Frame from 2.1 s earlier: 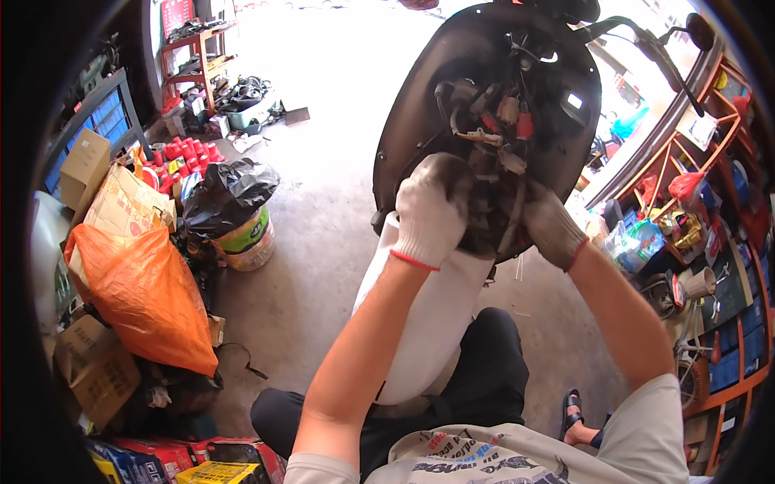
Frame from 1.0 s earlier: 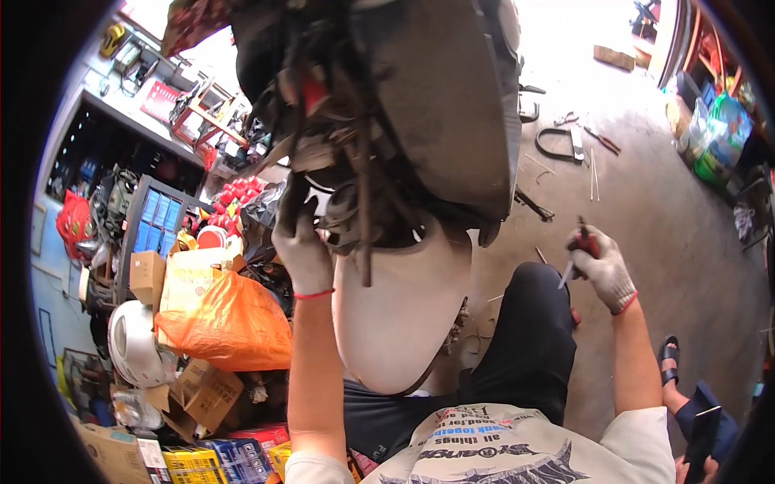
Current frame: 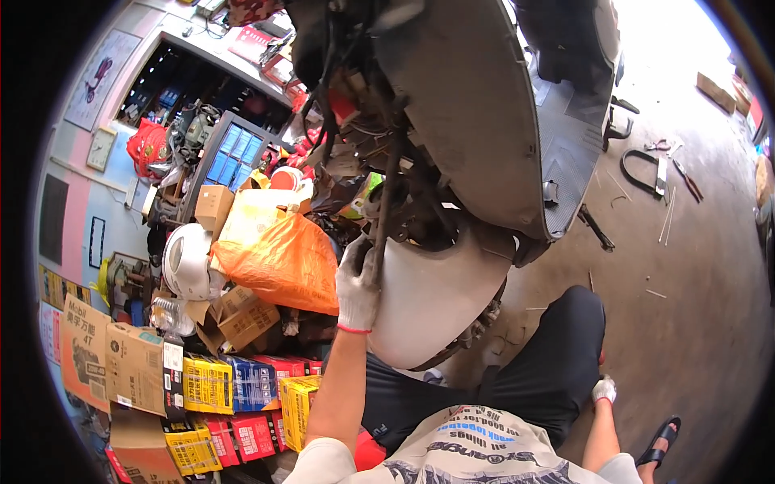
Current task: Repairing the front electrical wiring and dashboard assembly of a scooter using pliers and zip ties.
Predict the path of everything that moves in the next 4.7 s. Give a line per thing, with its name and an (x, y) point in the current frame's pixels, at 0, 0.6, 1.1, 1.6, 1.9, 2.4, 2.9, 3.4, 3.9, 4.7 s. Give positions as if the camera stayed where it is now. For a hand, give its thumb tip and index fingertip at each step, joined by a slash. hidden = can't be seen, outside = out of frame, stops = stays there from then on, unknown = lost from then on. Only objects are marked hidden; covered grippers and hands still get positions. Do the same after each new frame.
scooter front wheel with white fender: (430, 296) (430, 298) (421, 300) (430, 302) (444, 303) (481, 295) (476, 324) (436, 305) (418, 303) (425, 311)
left hand: (373, 254)/(370, 240) (357, 305)/(370, 300) (347, 322)/(359, 314) (385, 353)/(388, 340) (399, 359)/(397, 344) (391, 313)/(400, 308) (393, 333)/(402, 329) (370, 314)/(374, 300) (399, 214)/(415, 205) (394, 236)/(412, 239)
right hand: (599, 375)/(603, 376) (565, 310)/(564, 296) (475, 336)/(468, 323) (503, 324)/(500, 311) (536, 299)/(533, 283) outside (647, 10)/(656, 8) (594, 23)/(635, 25) (696, 45)/(713, 75) (673, 14)/(694, 61)

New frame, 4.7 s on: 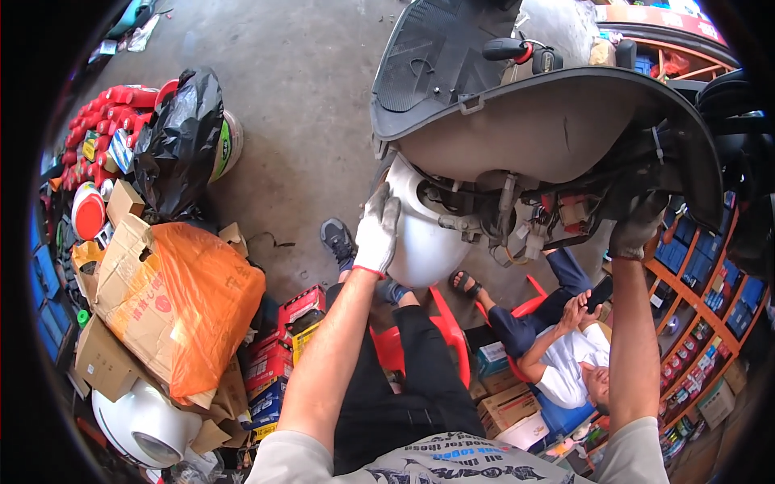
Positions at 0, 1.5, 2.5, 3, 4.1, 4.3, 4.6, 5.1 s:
scooter front wheel with white fender: (424, 236) (416, 229) (433, 206) (444, 200) (437, 211) (437, 210) (439, 210) (440, 218)
left hand: (395, 203)/(385, 189) (382, 280)/(384, 260) (434, 276)/(429, 259) (436, 280)/(434, 258) (398, 188)/(405, 187) (398, 186)/(404, 184) (397, 195)/(400, 191) (403, 272)/(399, 263)
right hand: (662, 197)/(652, 182) (667, 195)/(652, 172) (656, 190)/(669, 174) (679, 197)/(678, 168) (675, 202)/(672, 179) (674, 201)/(671, 177) (673, 199)/(668, 171) (667, 172)/(658, 152)

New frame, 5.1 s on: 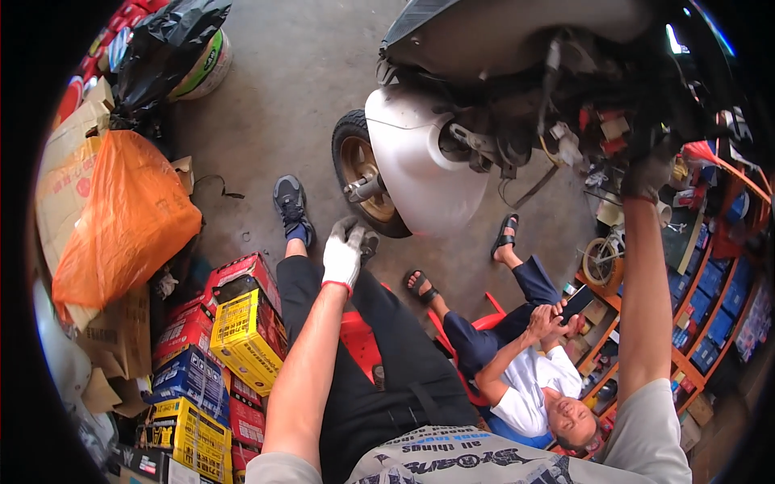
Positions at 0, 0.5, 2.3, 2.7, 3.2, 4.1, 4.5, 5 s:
scooter front wheel with white fender: (414, 167) (414, 167) (410, 183) (400, 185) (402, 190) (405, 184) (405, 181) (410, 172)
left hand: (360, 226)/(356, 219) (371, 266)/(365, 252) (479, 186)/(478, 191) (483, 189)/(479, 193) (483, 189)/(477, 193) (480, 191)/(473, 192) (477, 202)/(466, 200) (359, 267)/(357, 267)
right hand: (671, 132)/(658, 122) (552, 225)/(556, 213) (465, 211)/(468, 214) (446, 223)/(434, 223) (444, 229)/(433, 227) (445, 235)/(430, 231) (442, 231)/(426, 228) (436, 243)/(428, 240)

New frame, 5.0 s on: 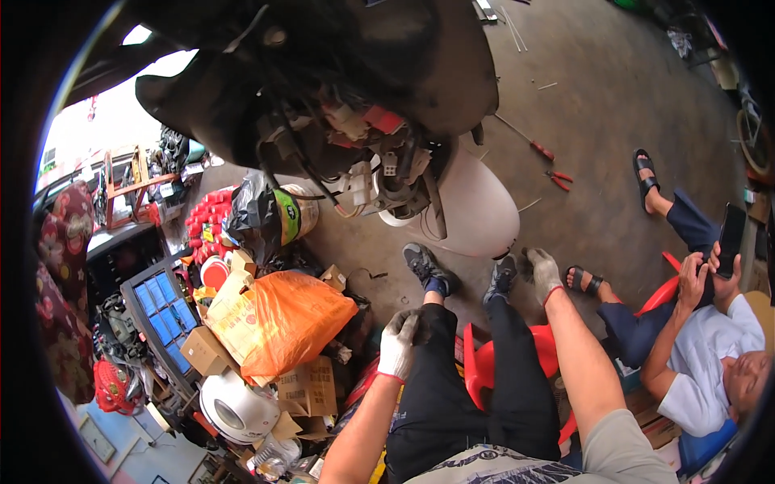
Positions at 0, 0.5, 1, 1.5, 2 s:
left hand: (413, 316)/(421, 314) (375, 388)/(378, 385) (375, 406)/(379, 401) (356, 371)/(360, 367) (309, 331)/(314, 327)
right hand: (531, 249)/(526, 249) (548, 325)/(543, 325) (574, 319)/(570, 318) (562, 305)/(557, 301) (466, 351)/(468, 341)

